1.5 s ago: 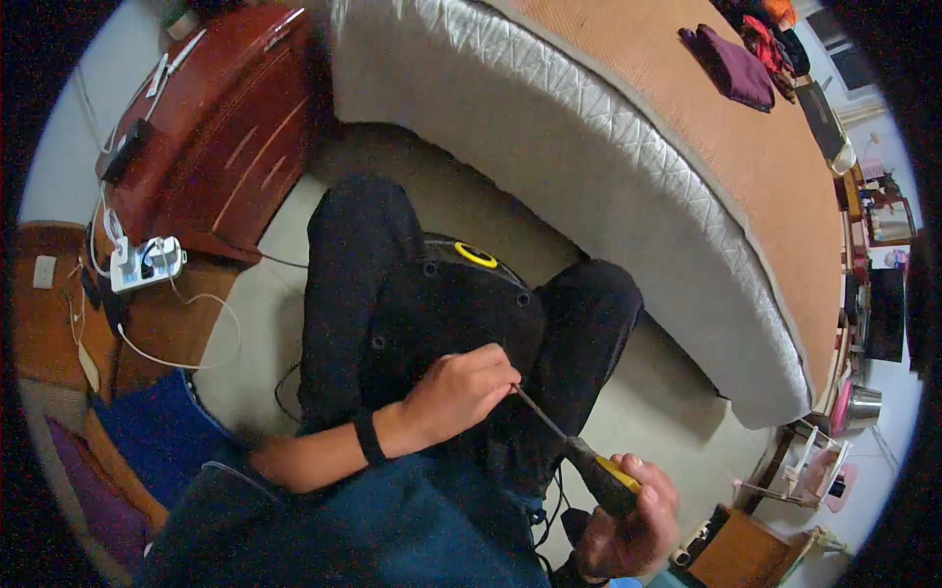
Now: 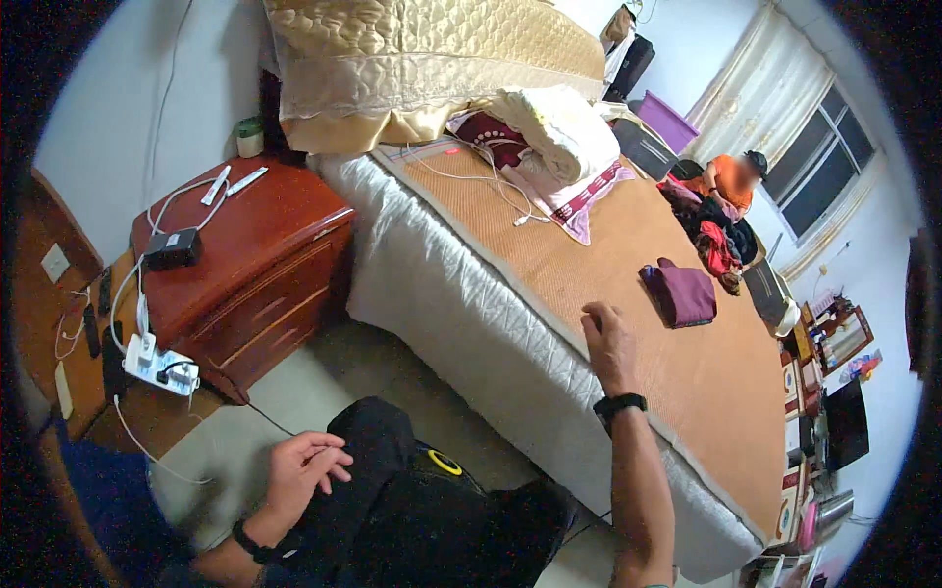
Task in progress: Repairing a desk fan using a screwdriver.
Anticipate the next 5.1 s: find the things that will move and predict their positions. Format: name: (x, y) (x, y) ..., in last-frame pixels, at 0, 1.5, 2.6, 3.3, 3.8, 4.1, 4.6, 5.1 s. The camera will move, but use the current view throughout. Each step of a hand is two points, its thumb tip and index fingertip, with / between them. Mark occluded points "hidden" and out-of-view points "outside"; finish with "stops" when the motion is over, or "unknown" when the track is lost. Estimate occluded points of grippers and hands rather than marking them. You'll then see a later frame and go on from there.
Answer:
black and yellow screwdriver: hidden hidden hidden hidden hidden outside (549, 585) outside
left hand: (336, 452)/(340, 443) (233, 344)/(244, 332) (193, 302)/(188, 279) (223, 324)/(218, 301) (308, 427)/(312, 415) (355, 499)/(361, 494) (410, 569)/(416, 559) outside
right hand: (586, 318)/(589, 311) (416, 445)/(388, 426) (555, 492)/(554, 477) (582, 522)/(589, 503) outside/(704, 574) outside/(692, 577) (622, 587)/(618, 569) outside

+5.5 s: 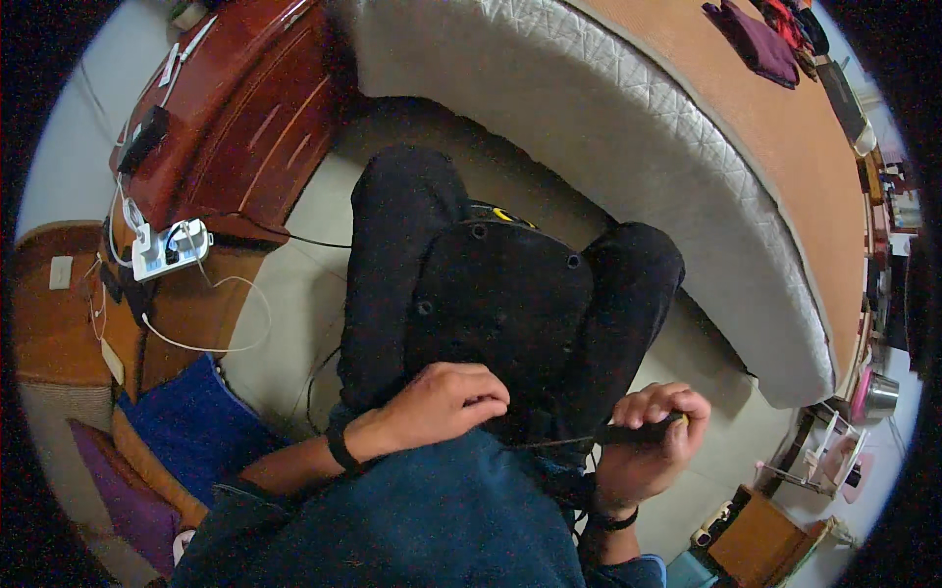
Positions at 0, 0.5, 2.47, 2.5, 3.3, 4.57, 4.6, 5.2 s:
black and yellow screwdriver: (606, 435) (631, 412) (541, 439) (540, 439) (561, 429) (563, 426) (565, 427) (551, 425)
left hand: (500, 410)/(505, 397) (493, 411)/(515, 370) (505, 413)/(522, 373) (505, 413)/(522, 373) (509, 415)/(521, 386) (524, 380)/(535, 369) (524, 380)/(535, 368) (515, 376)/(518, 369)
right hand: (687, 423)/(675, 403) (714, 426)/(706, 404) (527, 491)/(524, 479) (527, 493)/(524, 481) (547, 472)/(572, 442) (542, 460)/(585, 434) (548, 459)/(592, 434) (561, 460)/(580, 434)

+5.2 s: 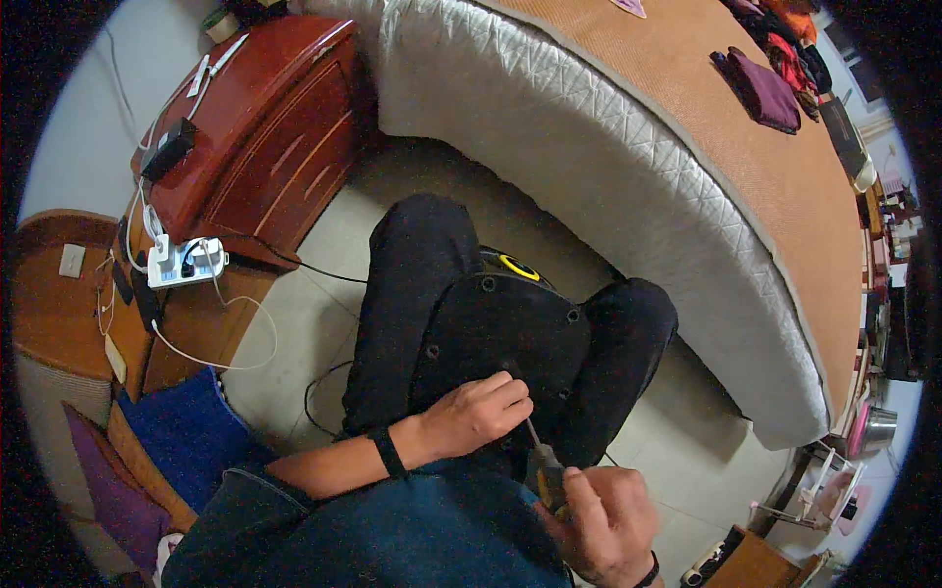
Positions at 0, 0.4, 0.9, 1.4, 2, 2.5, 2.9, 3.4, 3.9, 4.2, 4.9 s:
black and yellow screwdriver: (545, 463) (543, 459) (560, 462) (579, 457) (586, 448) (583, 452) (575, 454) (577, 458) (587, 459) (586, 456) (580, 452)
left hand: (514, 417)/(517, 411) (515, 416)/(514, 413) (528, 415)/(522, 412) (534, 413)/(530, 408) (536, 411)/(532, 407) (535, 410)/(528, 408) (533, 411)/(526, 408) (536, 413)/(531, 408) (536, 412)/(529, 409) (536, 413)/(532, 406) (527, 414)/(523, 410)
right hand: (553, 495)/(570, 472) (551, 503)/(568, 469) (565, 493)/(578, 474) (574, 488)/(608, 457) (598, 470)/(627, 444) (592, 478)/(623, 445) (593, 481)/(613, 453) (573, 493)/(601, 457) (591, 476)/(626, 451) (595, 473)/(624, 453) (569, 490)/(608, 469)

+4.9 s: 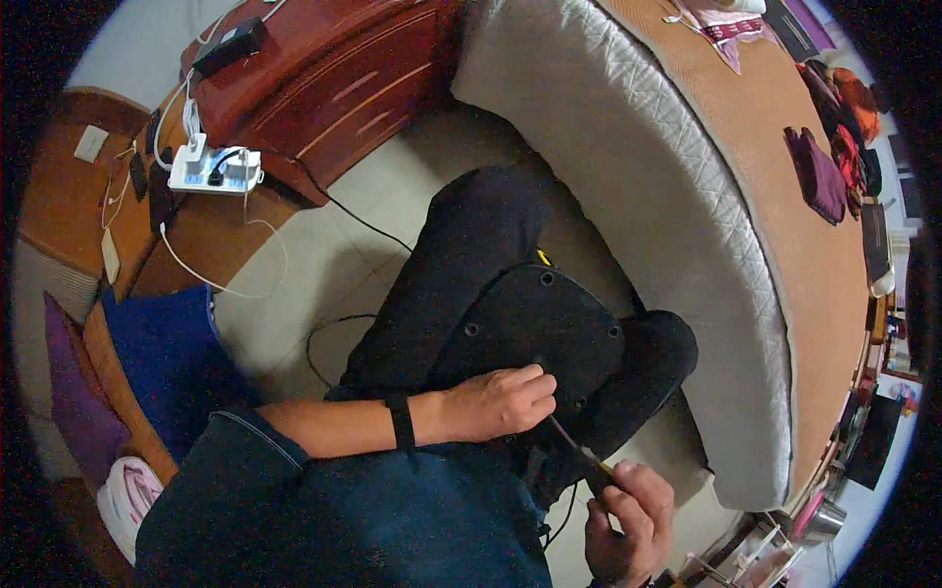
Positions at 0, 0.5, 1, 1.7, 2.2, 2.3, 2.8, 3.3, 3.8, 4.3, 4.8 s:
black and yellow screwdriver: (592, 465) (601, 467) (583, 464) (586, 463) (579, 466) (584, 466) (585, 468) (561, 470) stops
left hand: (535, 414)/(532, 409) (533, 412)/(532, 409) (530, 411)/(529, 409) (531, 412)/(531, 408) (534, 412)/(531, 409) (533, 413)/(529, 408) (536, 412)/(532, 408) (494, 413)/(496, 406) (512, 447)/(530, 425) stops
right hand: (571, 499)/(617, 486) (611, 486)/(637, 471) (589, 494)/(600, 489) (573, 497)/(608, 477) (572, 495)/(607, 472) (571, 496)/(621, 471) (580, 489)/(617, 469) (543, 508)/(553, 499) (542, 513)/(544, 507) (543, 516)/(551, 506) (542, 518)/(555, 513)

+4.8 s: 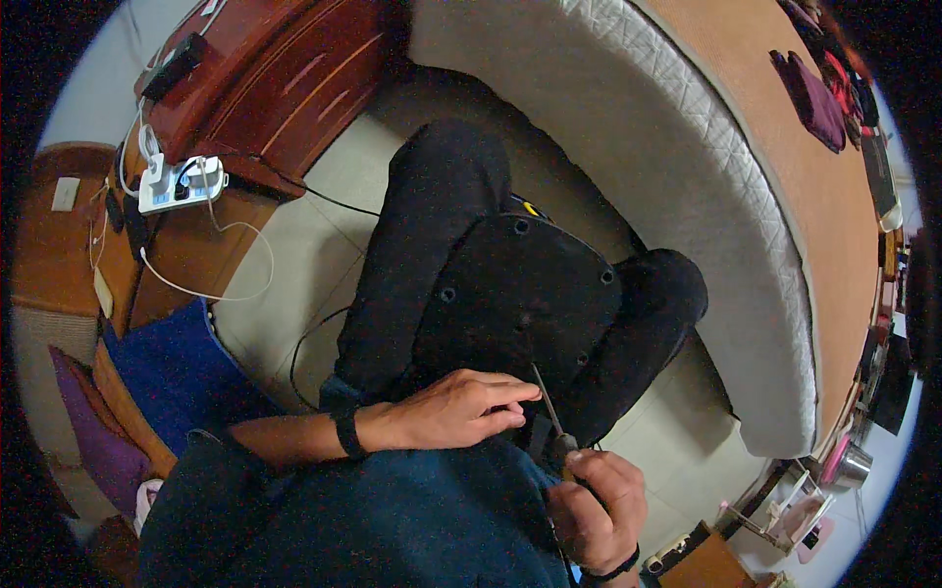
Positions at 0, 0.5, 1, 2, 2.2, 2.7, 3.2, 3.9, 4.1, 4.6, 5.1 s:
black and yellow screwdriver: (565, 445) (566, 453) (567, 446) (573, 443) (568, 445) (578, 446) (580, 447) (577, 448) (578, 451) (583, 489) (658, 464)
small metal screw: hidden hidden hidden hidden hidden hidden hidden (532, 362) (532, 364) (514, 392) hidden
left hand: (515, 422)/(538, 392) (515, 424)/(539, 392) (513, 424)/(540, 392) (515, 422)/(541, 390) (516, 420)/(540, 389) (516, 420)/(536, 394) (516, 421)/(535, 396) (514, 421)/(532, 399) (513, 420)/(530, 401) (511, 395)/(523, 380) (491, 350)/(497, 365)
right hand: (551, 493)/(561, 488) (557, 494)/(568, 491) (554, 490)/(568, 489) (543, 497)/(586, 472) (557, 486)/(584, 466) (562, 484)/(589, 464) (563, 476)/(601, 456) (566, 486)/(593, 485) (580, 488)/(599, 492) (581, 519)/(626, 523) (696, 478)/(732, 447)

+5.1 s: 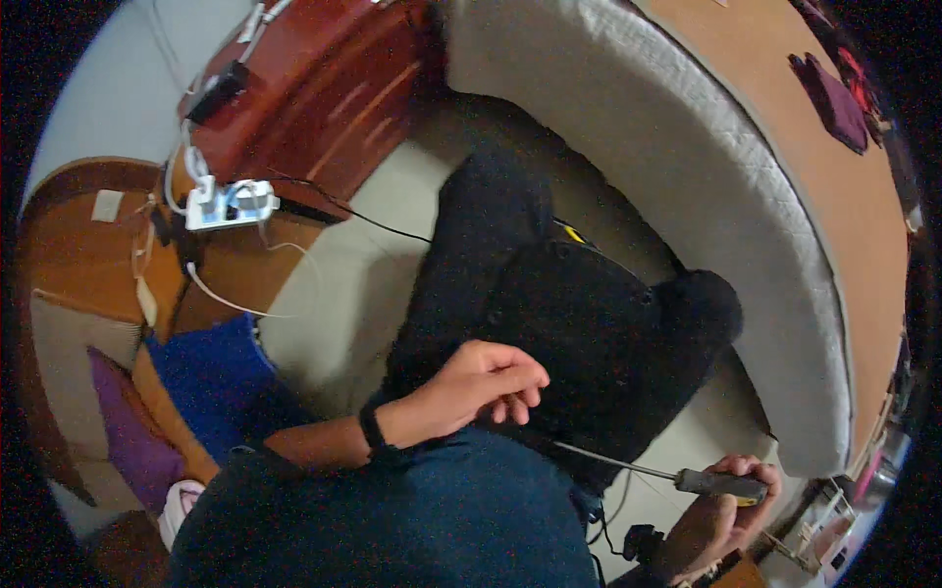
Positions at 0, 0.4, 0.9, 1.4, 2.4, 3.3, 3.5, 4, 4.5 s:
black and yellow screwdriver: (692, 481) (682, 454) (639, 429) (650, 422) (668, 410) (663, 439) (629, 428) (607, 419) (591, 413)
black and yellow desk fan: (567, 326) (567, 326) (567, 326) (567, 326) (567, 326) (567, 326) (568, 330) (554, 323) (522, 304)
left hand: (535, 370)/(541, 385) (508, 314)/(528, 336) (325, 132)/(335, 121) (257, 103)/(251, 95) (376, 165)/(373, 165) (479, 339)/(472, 273) (481, 308)/(475, 260) (487, 260)/(489, 263) (419, 238)/(443, 253)
right hand: (727, 495)/(763, 463) (721, 469)/(749, 436) (715, 446)/(738, 425) (706, 439)/(728, 418) (704, 413)/(718, 393) (659, 422)/(670, 388) (612, 420)/(635, 378) (590, 413)/(618, 373) (571, 400)/(581, 348)

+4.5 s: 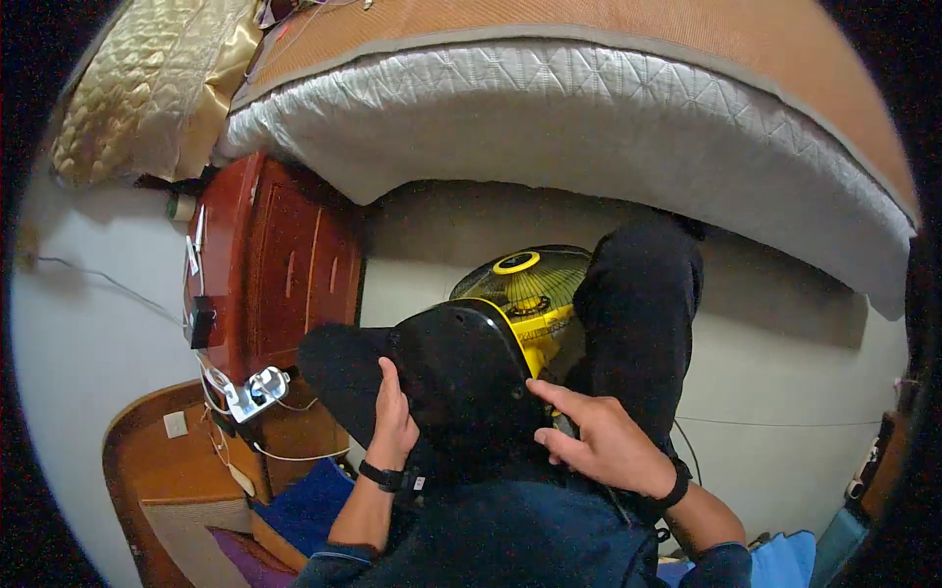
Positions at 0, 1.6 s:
right hand: (542, 439)/(535, 385) (548, 434)/(551, 358)

